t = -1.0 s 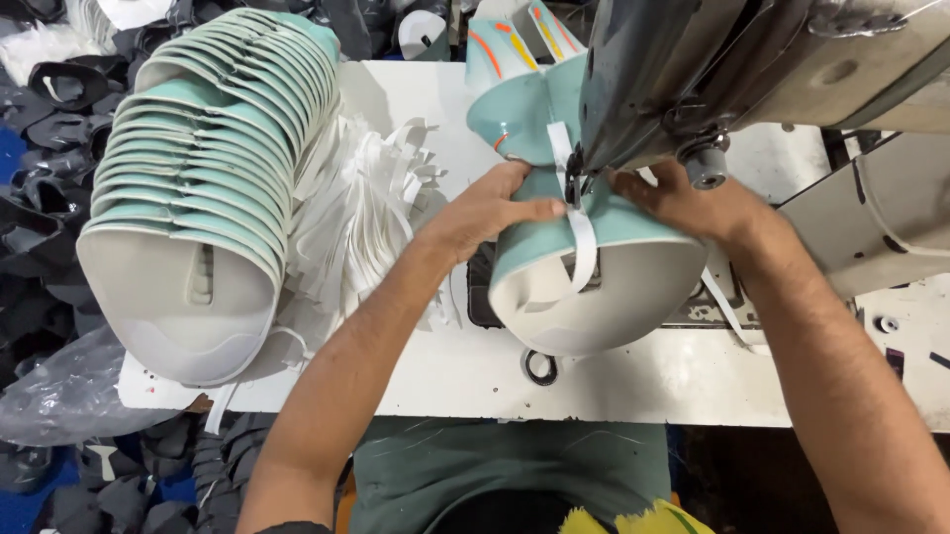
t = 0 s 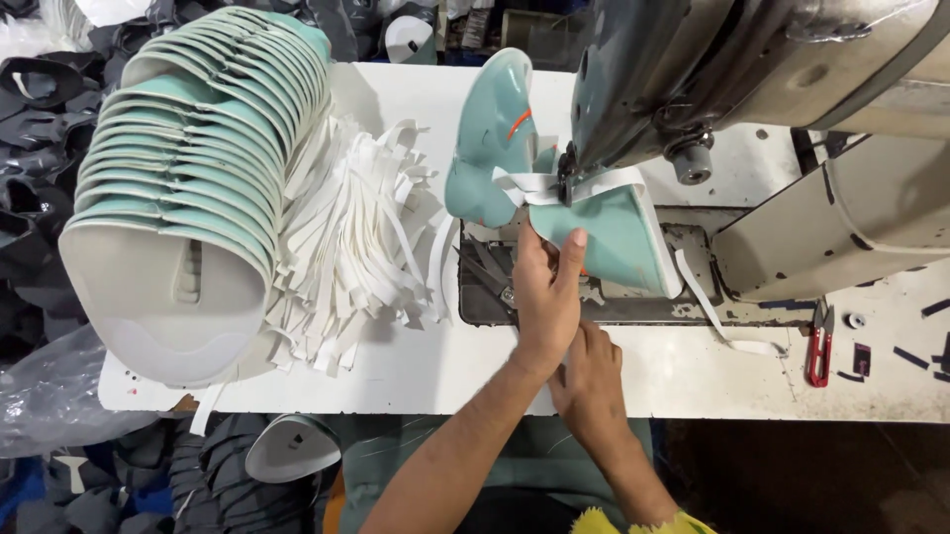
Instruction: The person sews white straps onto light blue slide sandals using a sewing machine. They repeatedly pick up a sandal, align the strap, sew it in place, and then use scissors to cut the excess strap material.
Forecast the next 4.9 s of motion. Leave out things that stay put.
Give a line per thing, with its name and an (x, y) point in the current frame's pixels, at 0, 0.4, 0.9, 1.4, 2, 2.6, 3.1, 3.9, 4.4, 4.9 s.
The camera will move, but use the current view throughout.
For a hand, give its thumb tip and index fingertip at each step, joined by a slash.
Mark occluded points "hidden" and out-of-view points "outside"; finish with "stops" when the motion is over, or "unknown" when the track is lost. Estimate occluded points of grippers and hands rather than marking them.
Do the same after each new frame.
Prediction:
light blue shoe piece with white strap: (606, 230) (601, 228) (596, 215) (596, 215) (596, 215) (572, 179) (555, 162) stops
light blue shoe piece with white strap: (491, 141) (483, 149) (457, 185) (442, 190) (372, 191) (397, 198) (397, 198) (407, 198) (575, 409) (634, 385)
large black-handled scissors: (512, 300) (508, 305) (526, 347) (525, 288) (516, 300) (541, 301) stops
left hand: (580, 230)/(573, 221) (575, 246)/(564, 223) (481, 193)/(434, 164) (446, 195)/(423, 183) (383, 209)/(358, 135) (550, 214)/(551, 219) (552, 200)/(547, 209) (410, 248)/(408, 213) (549, 435)/(549, 410) (625, 477)/(632, 468)
right hand: (551, 367)/(560, 326) (525, 361)/(540, 331) (549, 406)/(547, 399) (521, 343)/(531, 342) (537, 347)/(546, 322) (620, 218)/(603, 210) (639, 226)/(623, 194) (641, 321)/(638, 297) (635, 430)/(625, 388) (655, 366)/(678, 347)

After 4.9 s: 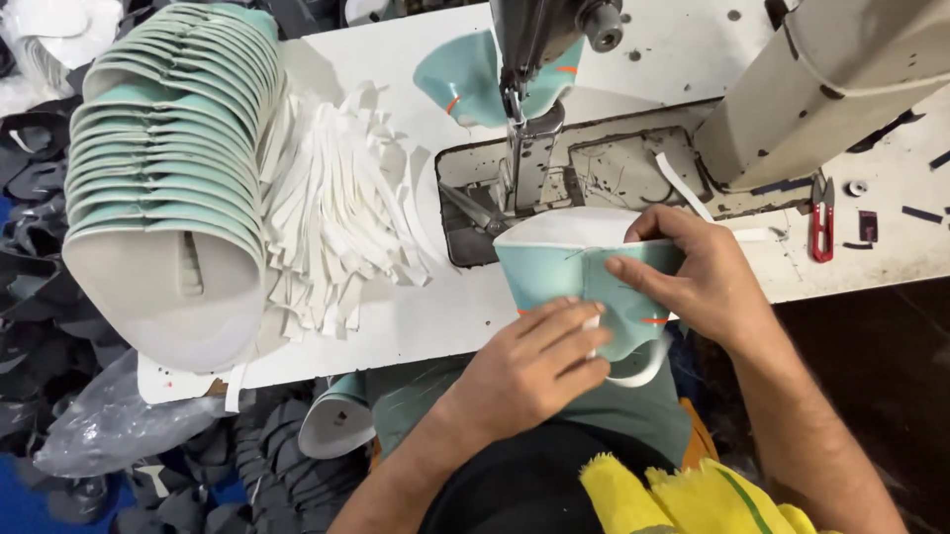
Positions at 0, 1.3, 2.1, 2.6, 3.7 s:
light blue shoe piece with white strap: (586, 282) (563, 259) (558, 249) (561, 244) (564, 238)
left hand: (587, 370)/(593, 361) (558, 278)/(529, 284) (552, 316)/(548, 282) (556, 329)/(562, 306) (550, 320)/(563, 301)
right hand: (614, 264)/(636, 242) (573, 279)/(570, 274) (584, 250)/(588, 246) (587, 240)/(590, 241) (587, 230)/(591, 234)

